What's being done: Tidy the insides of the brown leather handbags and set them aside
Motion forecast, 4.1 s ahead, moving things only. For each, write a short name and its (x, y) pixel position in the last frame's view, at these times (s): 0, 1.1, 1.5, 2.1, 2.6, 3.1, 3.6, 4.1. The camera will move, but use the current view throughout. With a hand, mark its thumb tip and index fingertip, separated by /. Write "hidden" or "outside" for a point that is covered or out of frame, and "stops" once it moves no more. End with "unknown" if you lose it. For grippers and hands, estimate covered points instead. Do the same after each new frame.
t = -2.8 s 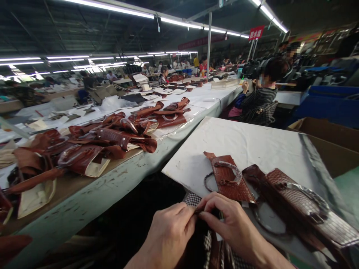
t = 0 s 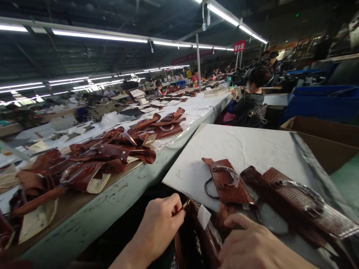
brown leather handbag: (199, 241) (206, 237) (203, 240) (205, 246) (210, 244) (214, 246) (214, 245) (208, 240)
left hand: (179, 208)/(176, 218) (191, 204)/(194, 211) (190, 210)/(192, 219) (205, 220)/(201, 214) (207, 212)/(208, 223) (210, 212)/(216, 221) (208, 211)/(212, 221) (205, 215)/(206, 222)
right hand: (215, 265)/outside (226, 237)/(213, 208) (226, 240)/(204, 220) (223, 246)/(200, 231) (220, 247)/(218, 219) (222, 237)/(211, 227) (222, 236)/(211, 227) (210, 220)/(206, 219)

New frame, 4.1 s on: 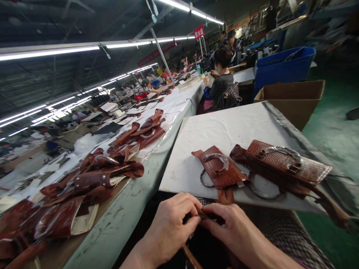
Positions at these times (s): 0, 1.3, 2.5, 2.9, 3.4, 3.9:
brown leather handbag: (203, 243) (199, 238) (191, 253) (192, 253) (195, 245) (193, 245)
left hand: (195, 217)/(196, 226) (190, 205)/(191, 212) (180, 229)/(176, 228) (185, 223)/(185, 229) (183, 215)/(189, 226) (185, 215)/(190, 224)
right hand: (203, 219)/(199, 220) (206, 213)/(208, 226) (200, 217)/(195, 213) (199, 221)/(197, 219) (200, 220)/(189, 215) (198, 216)/(191, 220)

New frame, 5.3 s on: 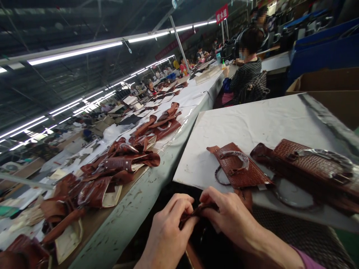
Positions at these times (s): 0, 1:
left hand: (190, 215)/(191, 219) (197, 210)/(196, 222)
right hand: (204, 210)/(202, 206) (208, 210)/(204, 214)

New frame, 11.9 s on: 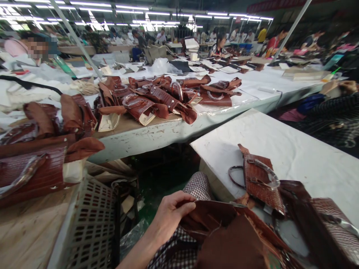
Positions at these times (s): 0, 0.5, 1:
brown leather handbag: (233, 238) (230, 204) (254, 123)

